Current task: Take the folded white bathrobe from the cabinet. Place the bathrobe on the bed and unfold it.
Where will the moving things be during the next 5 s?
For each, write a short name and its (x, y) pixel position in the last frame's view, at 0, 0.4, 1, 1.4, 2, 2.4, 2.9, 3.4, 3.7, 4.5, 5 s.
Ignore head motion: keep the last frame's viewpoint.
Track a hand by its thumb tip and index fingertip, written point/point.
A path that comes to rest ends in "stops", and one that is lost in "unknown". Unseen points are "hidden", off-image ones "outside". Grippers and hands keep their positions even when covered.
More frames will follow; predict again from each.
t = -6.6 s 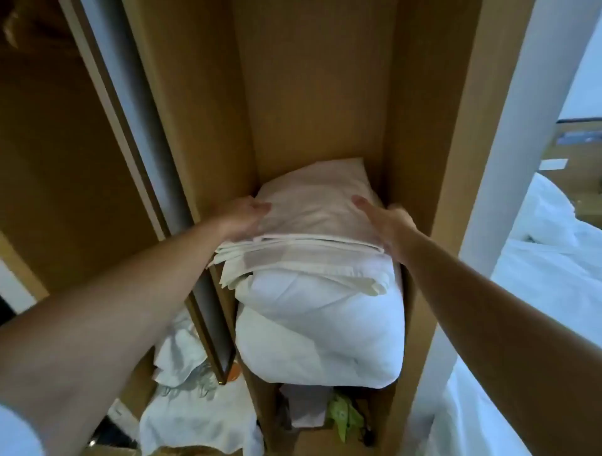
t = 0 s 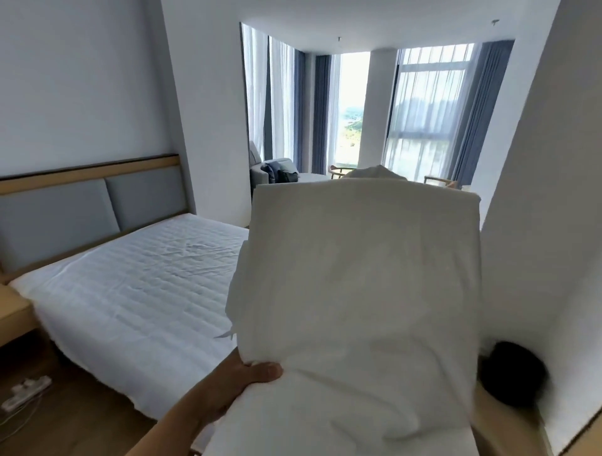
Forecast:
white bathrobe with gold lettering: hidden hidden (231, 263) (246, 267) (271, 229) (306, 219) (359, 205) (363, 199) (358, 192) (326, 178) (280, 179)
folded white duvet: hidden hidden (305, 310) (297, 352) (241, 290) stops

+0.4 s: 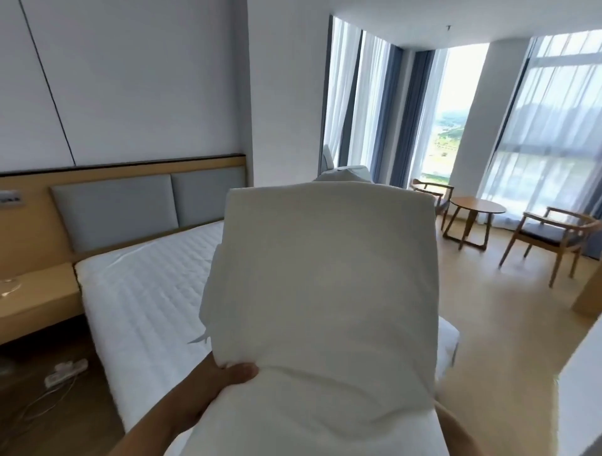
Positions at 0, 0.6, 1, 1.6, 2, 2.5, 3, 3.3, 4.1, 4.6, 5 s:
white bathrobe with gold lettering: hidden (246, 310) (268, 313) (308, 270) (360, 263) (446, 251) (452, 237) (446, 225) (402, 199) (345, 194) (307, 192)
folded white duvet: hidden (342, 379) (317, 445) (270, 326) stops

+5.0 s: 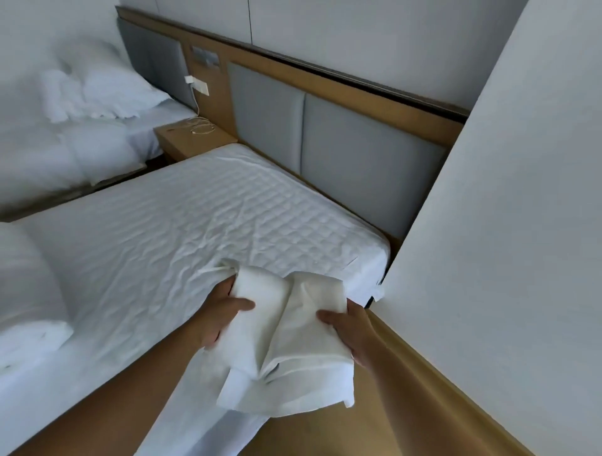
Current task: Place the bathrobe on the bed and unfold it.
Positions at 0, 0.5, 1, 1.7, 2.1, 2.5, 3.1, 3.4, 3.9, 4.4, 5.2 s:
white bathrobe with gold lettering: (287, 338) (276, 215) (273, 240) (272, 234) (270, 223) (256, 184) (257, 224) (260, 226) (261, 221) (265, 223) (266, 225)
left hand: (254, 305)/(257, 280) (249, 211)/(244, 200) (274, 273)/(262, 282) (274, 259)/(271, 270) (269, 245)/(273, 253) (208, 149)/(209, 152) (263, 285)/(256, 287) (267, 270)/(263, 269) (268, 268)/(270, 268) (281, 272)/(277, 270) (271, 271)/(270, 276)
right hand: (318, 315)/(321, 305) (296, 200)/(295, 192) (313, 245)/(319, 245) (310, 238)/(310, 240) (304, 223)/(307, 222) (255, 137)/(253, 146) (304, 258)/(301, 240) (303, 288)/(287, 267) (286, 264)/(285, 268) (293, 258)/(294, 263) (310, 235)/(310, 239)

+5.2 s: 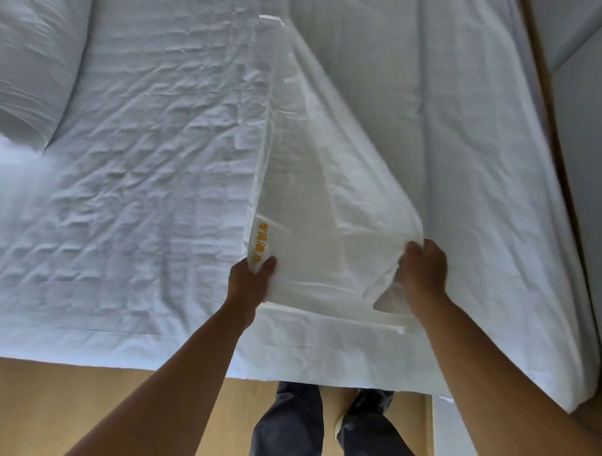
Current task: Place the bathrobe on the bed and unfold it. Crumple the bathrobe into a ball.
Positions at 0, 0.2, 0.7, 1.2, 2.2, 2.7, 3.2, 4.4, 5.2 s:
white bathrobe with gold lettering: (339, 165) (344, 163) (334, 151) (391, 164) (400, 138) (387, 148) (367, 146) (336, 59) (415, 34)
left hand: (274, 258)/(271, 261) (276, 263)/(274, 265) (279, 217)/(270, 211) (282, 208)/(280, 214) (309, 186)/(274, 179) (294, 221)/(279, 206) (253, 266)/(255, 273) (224, 177)/(242, 196) (276, 16)/(266, 22)
right hand: (411, 246)/(405, 250) (430, 255)/(424, 255) (377, 196)/(428, 197) (533, 206)/(536, 213) (422, 167)/(432, 149) (419, 234)/(420, 181) (307, 324)/(333, 276) (217, 196)/(215, 205) (250, 180)/(309, 161)

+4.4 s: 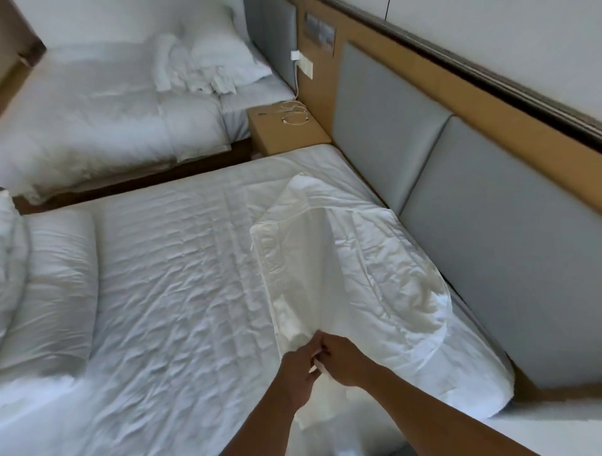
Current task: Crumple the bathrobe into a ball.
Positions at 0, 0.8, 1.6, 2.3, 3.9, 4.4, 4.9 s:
white bathrobe with gold lettering: (348, 277) (364, 255) (346, 260) (296, 250) (315, 259) (339, 277) (337, 269)
left hand: (326, 339)/(329, 344) (330, 275)/(333, 281) (316, 304)/(325, 301) (232, 287)/(216, 294) (202, 239)/(192, 247) (294, 305)/(280, 268) (249, 277)/(245, 281)
right hand: (317, 349)/(314, 355) (312, 333)/(328, 309) (305, 334)/(317, 317) (255, 325)/(268, 352) (442, 335)/(452, 348) (366, 312)/(403, 335) (430, 290)/(444, 299)

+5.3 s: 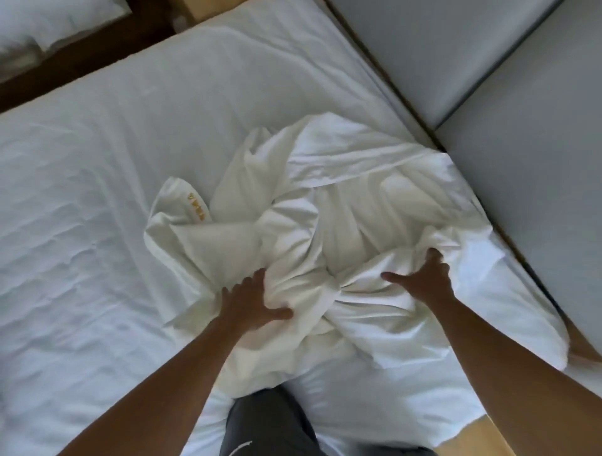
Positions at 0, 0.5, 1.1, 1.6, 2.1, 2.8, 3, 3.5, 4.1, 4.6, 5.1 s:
white bathrobe with gold lettering: (325, 254) (309, 252) (288, 253) (307, 255) (316, 258) (323, 259) (307, 253) (216, 168) (260, 204) hidden outside
left hand: (291, 308)/(261, 274) (183, 299)/(188, 280) (217, 444)/(212, 402) (210, 280)/(200, 272) (141, 334)/(143, 339) (236, 322)/(237, 322) (175, 338)/(181, 342) (171, 299)/(188, 296) (214, 311)/(244, 315) unknown
right hand: (380, 274)/(431, 254) (385, 252)/(379, 233) (435, 207)/(446, 188) (245, 313)/(261, 269) (312, 271)/(345, 251) (316, 252)/(374, 262) (342, 247)/(347, 247) (220, 70)/(276, 49) (318, 216)/(309, 210) unknown

